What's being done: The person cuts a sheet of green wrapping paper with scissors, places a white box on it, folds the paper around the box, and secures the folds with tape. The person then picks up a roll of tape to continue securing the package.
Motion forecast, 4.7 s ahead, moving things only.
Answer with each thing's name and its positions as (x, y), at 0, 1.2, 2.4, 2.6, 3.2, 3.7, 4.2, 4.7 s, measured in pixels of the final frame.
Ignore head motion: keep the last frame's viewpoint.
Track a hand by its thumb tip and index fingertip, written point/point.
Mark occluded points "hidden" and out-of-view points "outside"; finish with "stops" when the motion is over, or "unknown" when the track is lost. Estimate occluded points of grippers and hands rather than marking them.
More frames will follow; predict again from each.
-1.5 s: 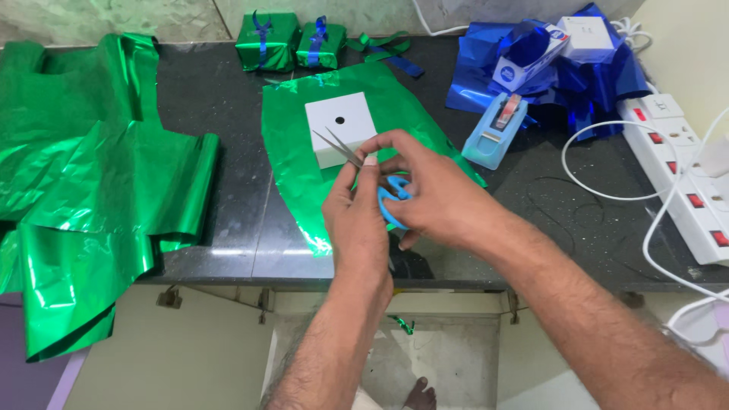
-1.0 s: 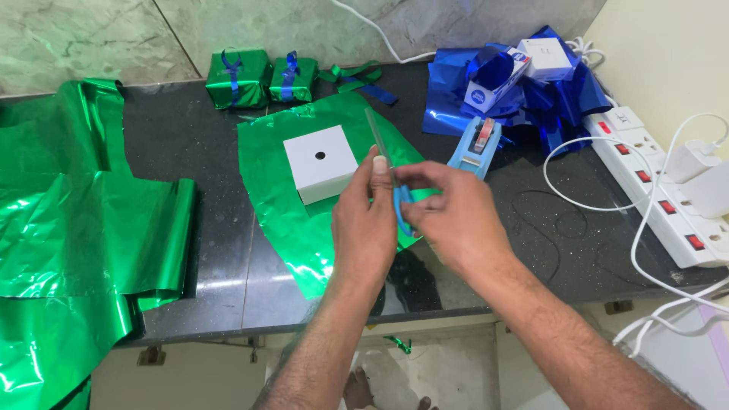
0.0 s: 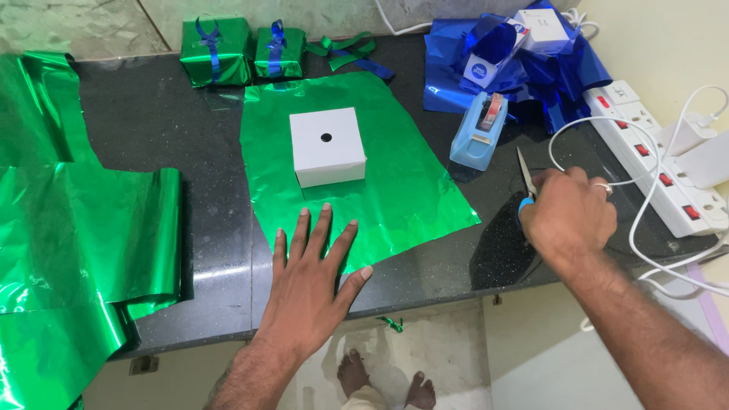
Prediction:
blue-handled scissors: (529, 191) (447, 112) stops
white box with a black dot: (327, 146) (355, 156) (366, 121) stops
small cut sheet of green foil paper: (347, 182) (313, 187) (319, 196) (312, 184) (331, 146) (346, 131) (344, 127) (351, 122)
left hand: (367, 269)/(353, 220) (320, 295)/(320, 256) (315, 254)/(298, 226) (323, 253)/(301, 195) (346, 173)/(343, 162) (354, 155)/(343, 132) (354, 145)/(343, 131) (348, 133)/(345, 122)
right hand: (532, 208)/(537, 182) (341, 203)/(326, 178) (392, 240)/(370, 218) (388, 208)/(367, 190) (381, 166)/(371, 137) (383, 136)/(387, 126) (381, 133)/(385, 110) (383, 134)/(384, 112)

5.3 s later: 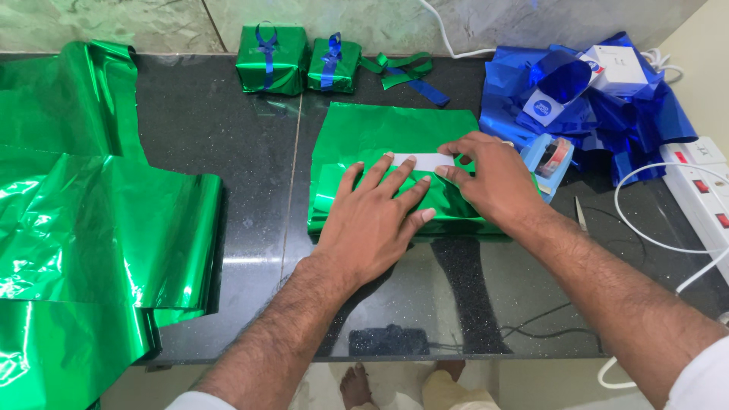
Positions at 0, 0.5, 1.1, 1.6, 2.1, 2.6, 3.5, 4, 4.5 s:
small cut sheet of green foil paper: (412, 173) (417, 175) (423, 181) (426, 181) (426, 180) (427, 177) (424, 182) (422, 182) (418, 181)
left hand: (429, 218)/(426, 181) (424, 240)/(426, 177) (417, 203)/(408, 162) (420, 207)/(409, 161) (419, 205)/(409, 160) (420, 205)/(407, 157) (418, 209)/(404, 162) stops
right hand: (439, 173)/(444, 155) (441, 201)/(441, 162) (441, 220)/(448, 175) (442, 233)/(454, 187) (457, 274)/(471, 233) (483, 256)/(503, 219) (478, 222)/(499, 235) (474, 215)/(478, 222) (456, 240)/(468, 230)

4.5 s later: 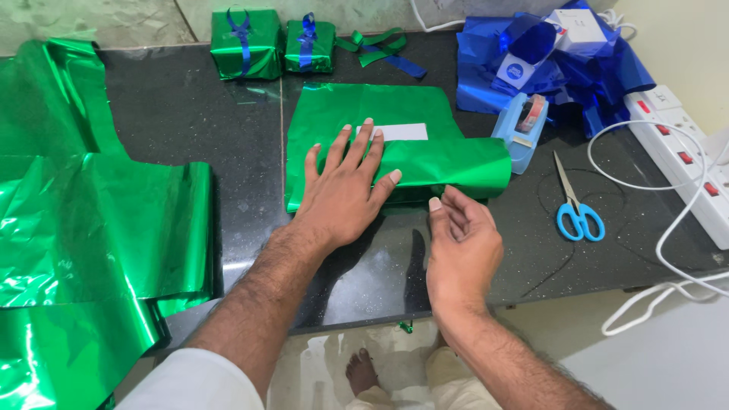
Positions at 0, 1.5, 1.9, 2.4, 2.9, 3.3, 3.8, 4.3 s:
left hand: (395, 177)/(377, 135) (396, 180)/(380, 138) (395, 179)/(379, 136) (402, 185)/(430, 147) (406, 191)/(436, 162) stops
right hand: (437, 203)/(447, 193) (444, 174)/(438, 185) (443, 179)/(441, 187) (442, 178)/(442, 186) (441, 179)/(442, 186) (442, 183)/(470, 162) (441, 179)/(449, 164) (444, 178)/(453, 163)

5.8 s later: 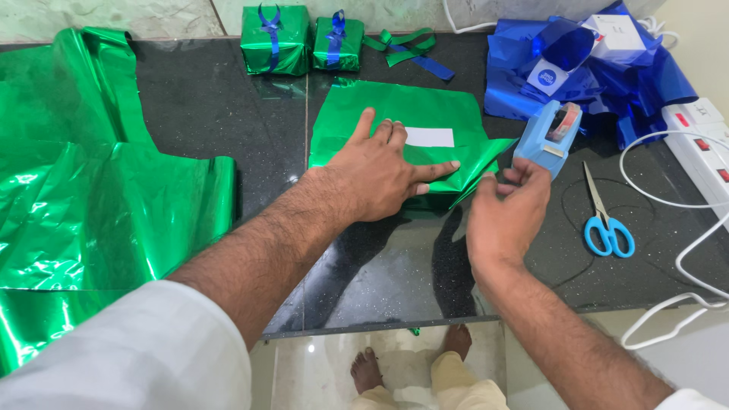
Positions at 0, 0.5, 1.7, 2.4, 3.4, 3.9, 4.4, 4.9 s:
white box with a black dot: (427, 139) (429, 136) (454, 175) stops
small cut sheet of green foil paper: (410, 151) (407, 150) (394, 158) (397, 152) (401, 169) (412, 193) (437, 225) (447, 218)
left hand: (426, 191)/(456, 166) (418, 178)/(412, 134) (347, 182)/(329, 161) (439, 204)/(438, 157) (427, 222)/(421, 168) (435, 237)/(418, 166) (444, 281)/(431, 207) (444, 279)/(433, 199)
right hand: (489, 177)/(517, 161) (438, 189)/(441, 166) (424, 193)/(432, 172) (443, 209)/(441, 169) (422, 135)/(428, 130) (424, 150)/(424, 141) (452, 168)/(453, 129) (438, 155)/(444, 137)

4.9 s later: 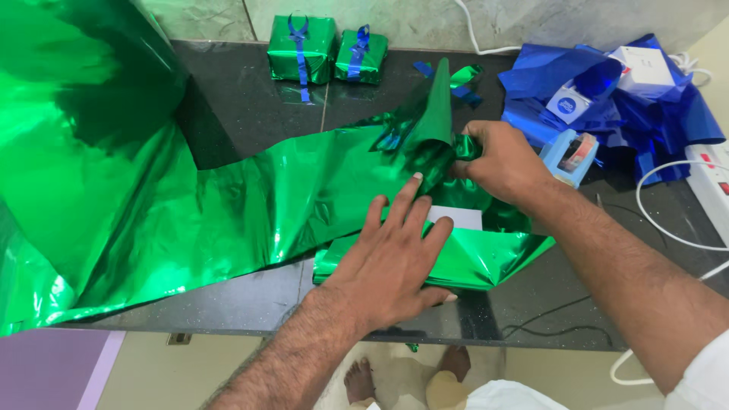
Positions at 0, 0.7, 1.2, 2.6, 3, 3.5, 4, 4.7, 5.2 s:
small cut sheet of green foil paper: (456, 239) (475, 221) (474, 217) (436, 208) (427, 204) (426, 201) (424, 202) (421, 199) (420, 188)
large roll of green foil wrapping paper: (125, 188) (125, 188) (125, 188) (173, 198) (152, 175) (133, 179) (110, 169) (78, 148) (104, 160)
left hand: (446, 300)/(444, 220) (483, 268)/(460, 192) (476, 254)/(461, 186) (406, 194)/(370, 131) (286, 194)/(170, 168) (178, 236)/(134, 241) (218, 219)/(196, 187) (142, 191)/(121, 165) (416, 262)/(418, 221)
right hand: (454, 174)/(461, 156) (467, 175)/(487, 158) (468, 183)/(482, 159) (458, 218)/(467, 196) (459, 214)/(464, 194) (457, 213)/(463, 193) (456, 213)/(463, 192) (452, 211)/(460, 193) (448, 204)/(460, 188)

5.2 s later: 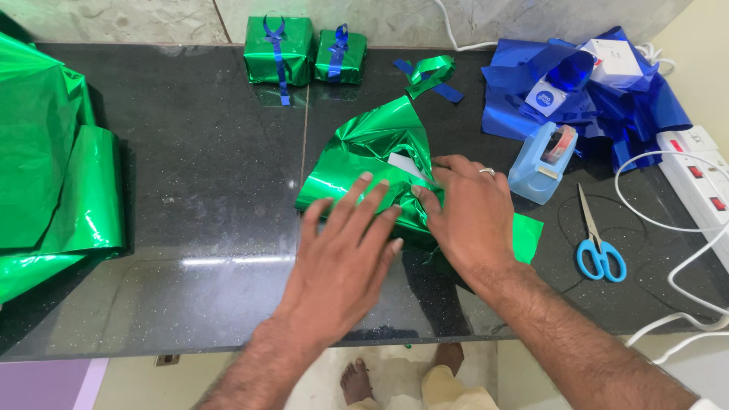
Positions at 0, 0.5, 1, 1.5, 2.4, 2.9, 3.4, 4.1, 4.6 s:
small cut sheet of green foil paper: (392, 180) (411, 181) (411, 182) (414, 175) (411, 182) (412, 179) (411, 173) (418, 192) (421, 194)
left hand: (391, 247)/(390, 208) (432, 258)/(447, 213) (431, 260)/(455, 213) (425, 263)/(453, 207) (413, 270)/(436, 202) (407, 266)/(432, 203) (412, 268)/(432, 202) (417, 274)/(438, 207) (421, 273)/(431, 203)
right hand: (418, 193)/(429, 177) (450, 139)/(449, 133) (453, 187)/(474, 189) (487, 182)/(492, 176) (431, 141)/(436, 108) (420, 125)/(432, 109) (412, 122)/(411, 108) (434, 195)/(417, 170) (437, 195)/(429, 176)

